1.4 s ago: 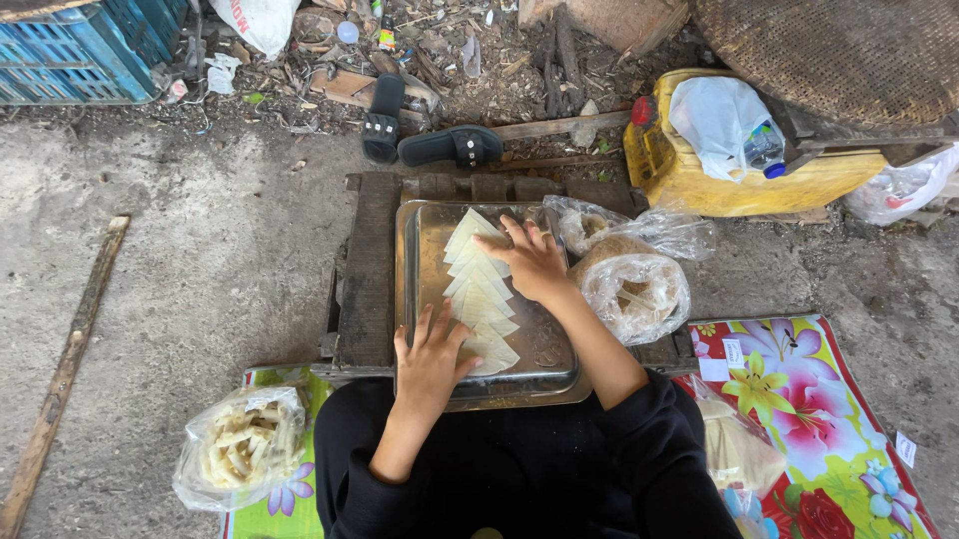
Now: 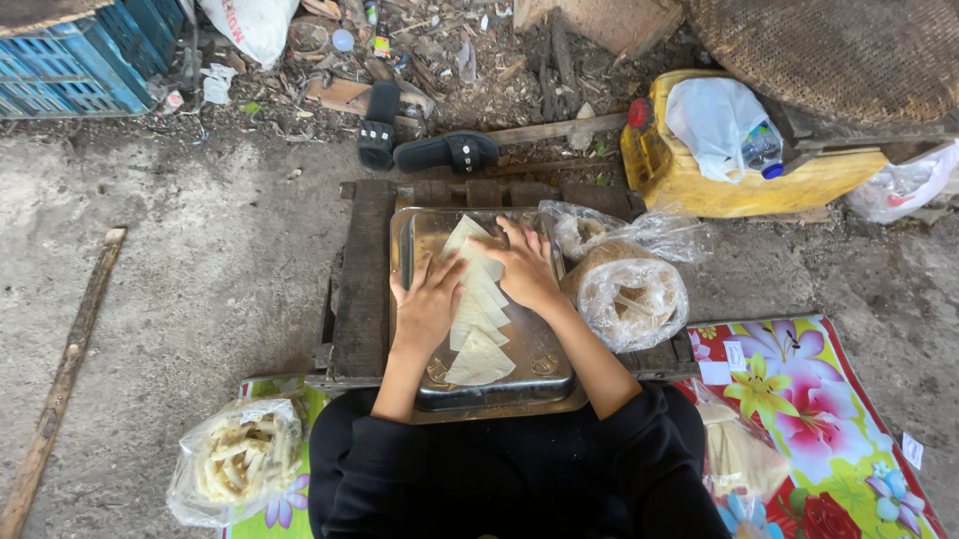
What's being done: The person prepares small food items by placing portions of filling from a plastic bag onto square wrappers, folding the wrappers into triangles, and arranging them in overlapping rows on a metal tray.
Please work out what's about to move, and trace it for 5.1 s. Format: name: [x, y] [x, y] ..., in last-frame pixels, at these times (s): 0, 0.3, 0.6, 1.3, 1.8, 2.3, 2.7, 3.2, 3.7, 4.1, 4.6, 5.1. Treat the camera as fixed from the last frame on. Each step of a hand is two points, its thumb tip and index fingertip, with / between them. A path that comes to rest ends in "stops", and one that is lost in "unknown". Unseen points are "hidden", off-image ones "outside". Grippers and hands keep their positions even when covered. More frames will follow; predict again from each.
left hand: [462, 288]/[462, 263] [461, 289]/[458, 263] [464, 290]/[458, 265] [465, 290]/[451, 260] [464, 289]/[450, 260] [462, 289]/[451, 262] [461, 289]/[450, 263] [456, 289]/[450, 261] [452, 289]/[449, 263] [452, 290]/[448, 263] [446, 300]/[444, 276] [448, 313]/[442, 282]
right hand: [509, 270]/[470, 241] [548, 232]/[527, 194] [604, 234]/[581, 226] [594, 231]/[590, 236] [505, 247]/[462, 233] [508, 258]/[461, 248] [505, 227]/[465, 203] [508, 231]/[466, 212] [523, 278]/[466, 253] [507, 224]/[470, 200] [526, 310]/[467, 300] [523, 272]/[464, 257]

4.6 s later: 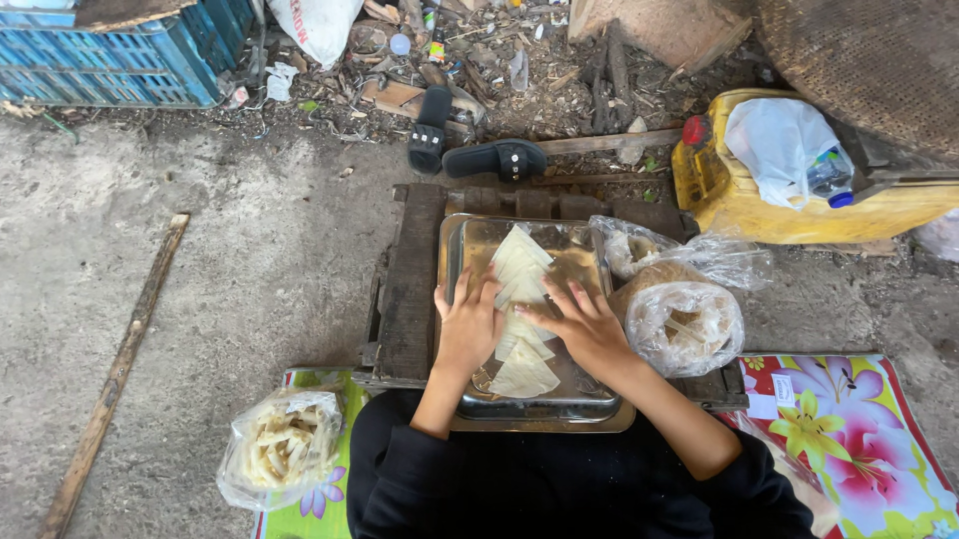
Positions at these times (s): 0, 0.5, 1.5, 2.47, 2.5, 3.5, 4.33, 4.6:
pale triangular pastry wrapper: [523, 341] [523, 341] [523, 341] [511, 329] [509, 329] [479, 332] [492, 337] [488, 336]
left hand: [496, 309]/[495, 286] [497, 323]/[493, 292] [499, 365]/[485, 317] [496, 370]/[495, 325] [495, 370]/[499, 328] [475, 336]/[462, 307] [491, 345]/[478, 336] [507, 356]/[508, 343]
right hand: [576, 326]/[517, 312] [574, 286]/[515, 268] [535, 389]/[514, 359] [539, 342]/[525, 312] [538, 342]/[525, 311] [577, 329]/[581, 286] [693, 341]/[704, 332] [713, 338]/[723, 324]

